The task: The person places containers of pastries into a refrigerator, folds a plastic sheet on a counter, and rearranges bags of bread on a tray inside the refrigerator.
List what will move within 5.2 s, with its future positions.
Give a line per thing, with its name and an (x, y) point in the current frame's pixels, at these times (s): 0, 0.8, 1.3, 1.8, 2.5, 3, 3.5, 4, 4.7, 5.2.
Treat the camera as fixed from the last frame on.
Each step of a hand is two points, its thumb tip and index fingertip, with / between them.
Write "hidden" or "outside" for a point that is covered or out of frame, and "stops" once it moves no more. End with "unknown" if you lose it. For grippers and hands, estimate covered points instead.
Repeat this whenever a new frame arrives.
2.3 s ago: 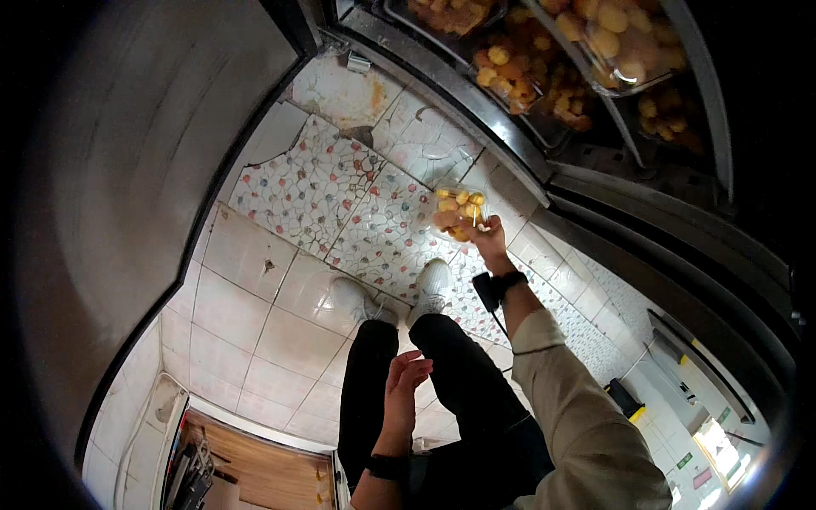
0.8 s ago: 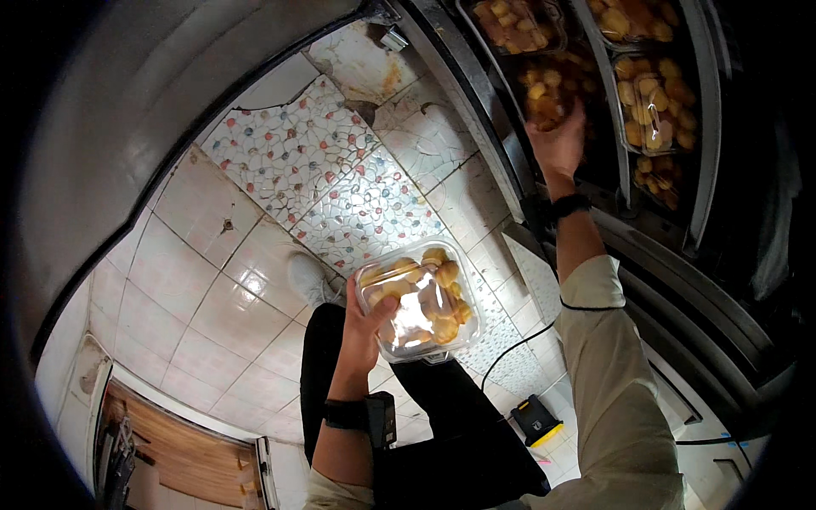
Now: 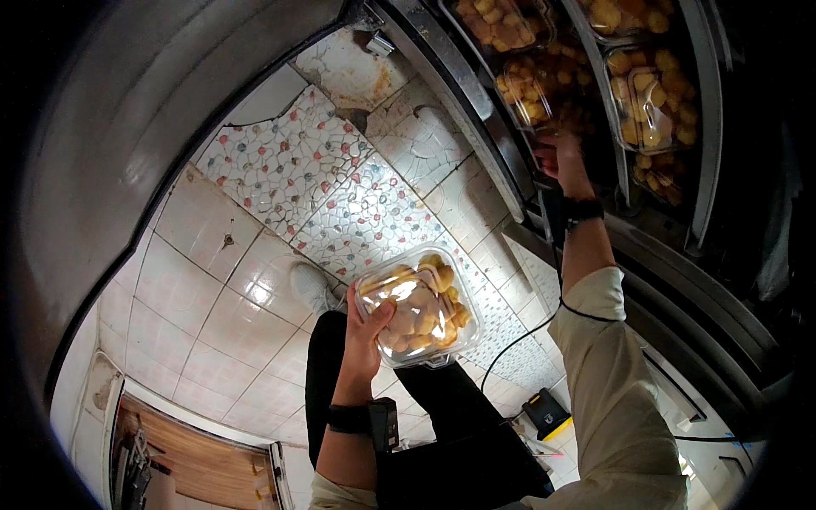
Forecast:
clear plastic box of pastries: (416, 306) (417, 308) (434, 309) (432, 309) (453, 275) (582, 154) (581, 140) (584, 134) hidden hidden
clear plastic box of pastries: (570, 120) (570, 133) (601, 143) (572, 132) (583, 137) hidden hidden hidden hidden hidden
stainless steel refrigerator door: (121, 127) (121, 127) (121, 127) (121, 127) (121, 127) (121, 127) (121, 127) (121, 127) hidden outside
left hand: (390, 304)/(374, 276) (393, 304)/(379, 279) (408, 303)/(393, 277) (406, 305)/(391, 280) (430, 293)/(391, 252) (403, 281)/(421, 258) (396, 282)/(413, 261) (390, 314)/(385, 290) unknown
right hand: (561, 113)/(555, 131) (573, 150)/(587, 138) (590, 150)/(597, 136) (573, 141)/(557, 131) (495, 299)/(489, 254) (603, 186)/(589, 165) (600, 154)/(587, 144) (572, 197)/(554, 200) (496, 467)/(494, 462) (397, 506)/(394, 499)

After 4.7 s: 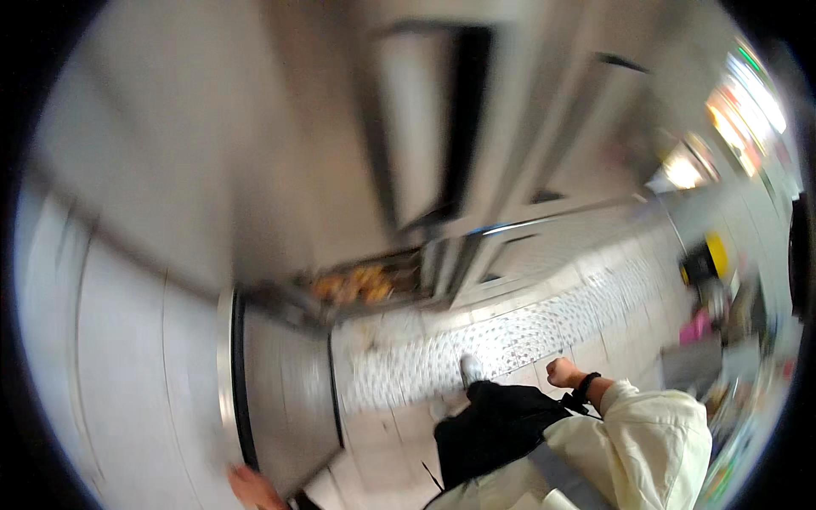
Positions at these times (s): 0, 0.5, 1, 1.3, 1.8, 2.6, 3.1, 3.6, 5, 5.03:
stainless steel refrigerator door: (287, 389) (348, 377) (475, 346) (617, 283) hidden hidden hidden hidden hidden hidden
left hand: (245, 460)/(234, 461) (331, 432)/(317, 442) (446, 317)/(426, 324) (668, 251)/(668, 234) (706, 216)/(707, 200) (678, 175)/(678, 182) (672, 171)/(672, 175) (675, 156)/(673, 160) (653, 134)/(646, 132) (654, 135)/(647, 132)
right hand: (556, 380)/(556, 379) (584, 462)/(583, 460) (619, 462)/(618, 464) (641, 418)/(638, 422) (669, 394)/(666, 398) (711, 168)/(709, 166) (667, 125)/(664, 124) (691, 147)/(690, 143) (673, 136)/(673, 136) (674, 136)/(674, 136)

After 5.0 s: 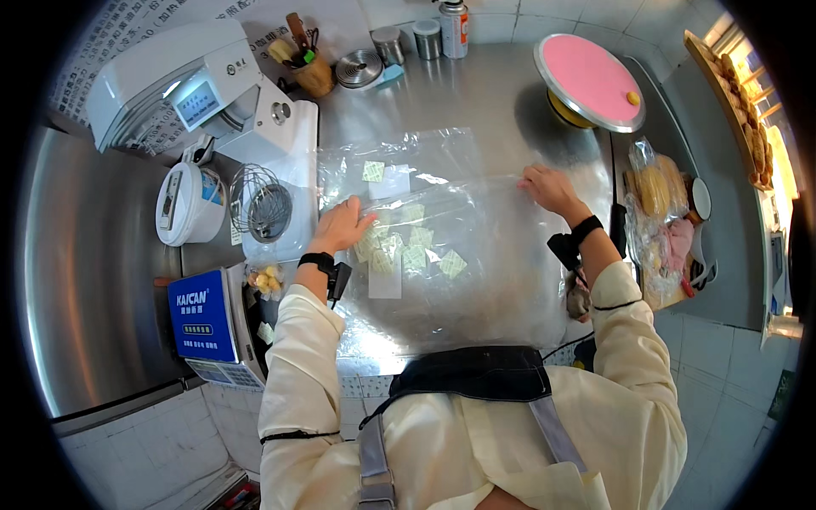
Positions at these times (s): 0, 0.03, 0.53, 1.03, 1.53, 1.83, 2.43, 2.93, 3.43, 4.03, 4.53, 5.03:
large clear plastic bag with white label: (453, 261) (454, 261) (449, 247) (458, 231) (486, 224) (498, 220) (495, 152) stops
bunch of small pale green sachets: (402, 245) (402, 245) (402, 245) (402, 245) (402, 245) (402, 245) (412, 230) (414, 244) (419, 246) (412, 247) (403, 267) (409, 277)
left hand: (373, 215)/(355, 209) (373, 217)/(353, 211) (347, 216)/(343, 221) (354, 261)/(359, 263) (385, 259)/(389, 262) (418, 263)/(419, 255) (415, 227)/(384, 199) (414, 266)/(382, 234) (417, 270)/(393, 230) (416, 274)/(408, 260) (414, 277)/(406, 256) (394, 278)/(401, 267)
right hand: (522, 184)/(527, 180) (524, 184)/(530, 181) (512, 139)/(517, 128) (488, 279)/(484, 241) (515, 272)/(510, 231) (501, 299)/(492, 273) (568, 254)/(572, 258) (505, 254)/(512, 230) (433, 269)/(437, 244) (409, 259)/(413, 241) (401, 268)/(399, 256) (411, 280)/(403, 268)

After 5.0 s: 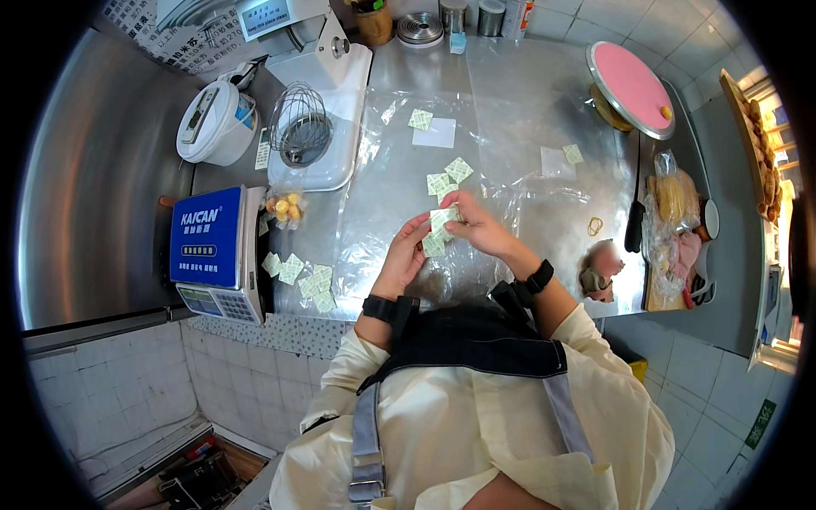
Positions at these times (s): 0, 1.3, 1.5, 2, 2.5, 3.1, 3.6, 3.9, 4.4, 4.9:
bunch of small pale green sachets: (441, 224) (403, 236) (407, 231) (408, 235) (345, 272) (304, 337) (286, 332) (302, 316) (298, 316) (284, 314)
left hand: (424, 224)/(431, 216) (407, 226)/(407, 211) (412, 223)/(415, 209) (398, 214)/(422, 205) (365, 269)/(361, 260) (314, 329)/(324, 310) (302, 311)/(310, 306) (319, 300)/(320, 292) (312, 305)/(310, 297) (291, 306)/(303, 289)
right hand: (445, 225)/(440, 212) (455, 191)/(452, 177) (442, 202)/(435, 182) (423, 230)/(404, 217) (421, 123)/(427, 103) (337, 284)/(334, 281) (339, 302)/(304, 280) (336, 296)/(315, 273) (325, 299)/(312, 285) (308, 307)/(284, 290)

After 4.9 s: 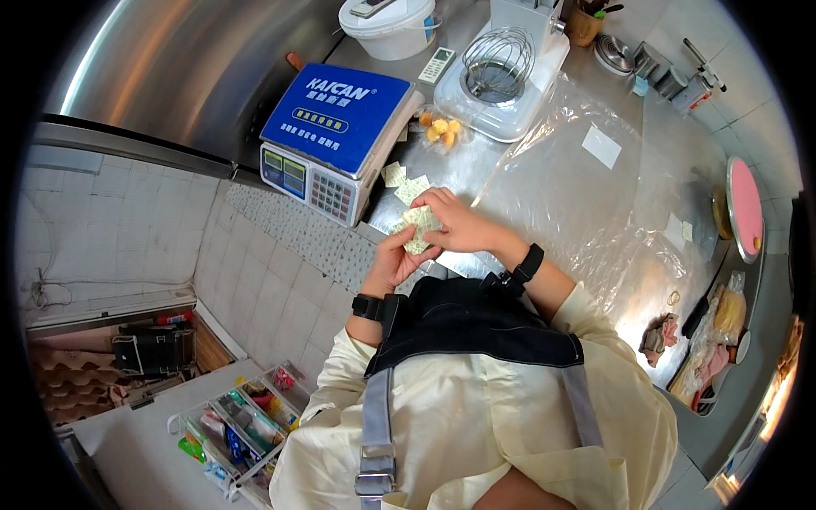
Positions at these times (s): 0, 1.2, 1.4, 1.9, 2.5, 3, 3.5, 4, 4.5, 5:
bunch of small pale green sachets: (418, 229) (395, 215) (393, 214) (388, 218) (395, 203) (396, 213) (390, 217) (385, 247) (363, 224) (437, 233)
left hand: (408, 226)/(426, 215) (407, 211)/(407, 202) (402, 210)/(403, 199) (387, 213)/(393, 199) (407, 210)/(397, 189) (406, 215)/(400, 195) (393, 212)/(394, 196) (385, 230)/(391, 233) (352, 228)/(371, 210) (439, 240)/(457, 226)
right hand: (430, 235)/(413, 206) (423, 197)/(430, 177) (415, 194)/(420, 175) (391, 193)/(390, 189) (413, 198)/(409, 179) (417, 204)/(411, 166) (410, 196)/(410, 180) (404, 222)/(409, 203) (366, 218)/(365, 204) (436, 260)/(436, 217)

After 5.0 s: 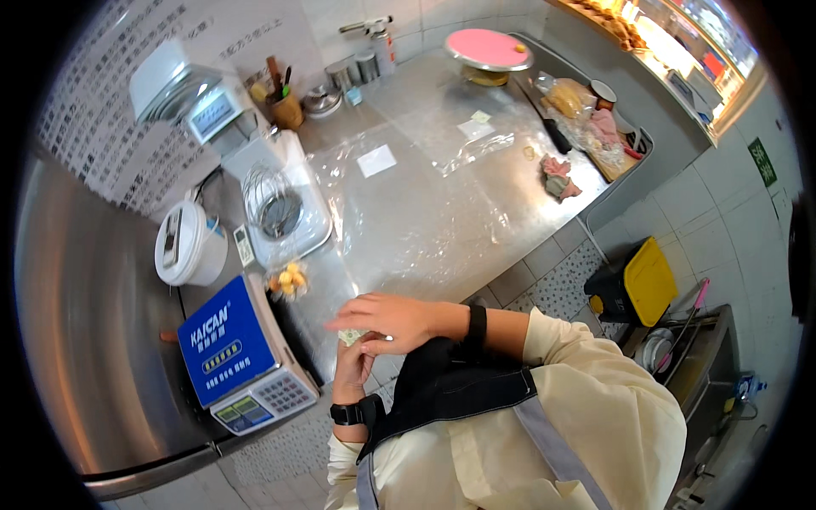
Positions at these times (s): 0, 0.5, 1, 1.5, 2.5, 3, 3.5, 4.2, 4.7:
large clear plastic bag with white label: (440, 121) (440, 121) (440, 121) (449, 113) (448, 132) (464, 129) (488, 103) (388, 78) (416, 208)
bunch of small pale green sachets: (353, 335) (435, 272) (512, 211) (569, 172) (497, 154) (485, 161) (460, 107) (397, 130) (349, 152)
left hand: (363, 338)/(363, 317) (463, 261)/(457, 250) (533, 185)/(514, 191) (510, 139)/(487, 121) (475, 158)/(469, 149) (489, 157)/(478, 129) (478, 99)/(466, 61) (335, 71)/(329, 49) (422, 294)/(422, 269)
right hand: (369, 348)/(335, 326) (475, 273)/(451, 249) (535, 212)/(523, 190) (573, 174)/(568, 163) (511, 140)/(501, 137) (492, 143)/(487, 148) (508, 103)/(501, 71) outside (476, 192)/(473, 190)

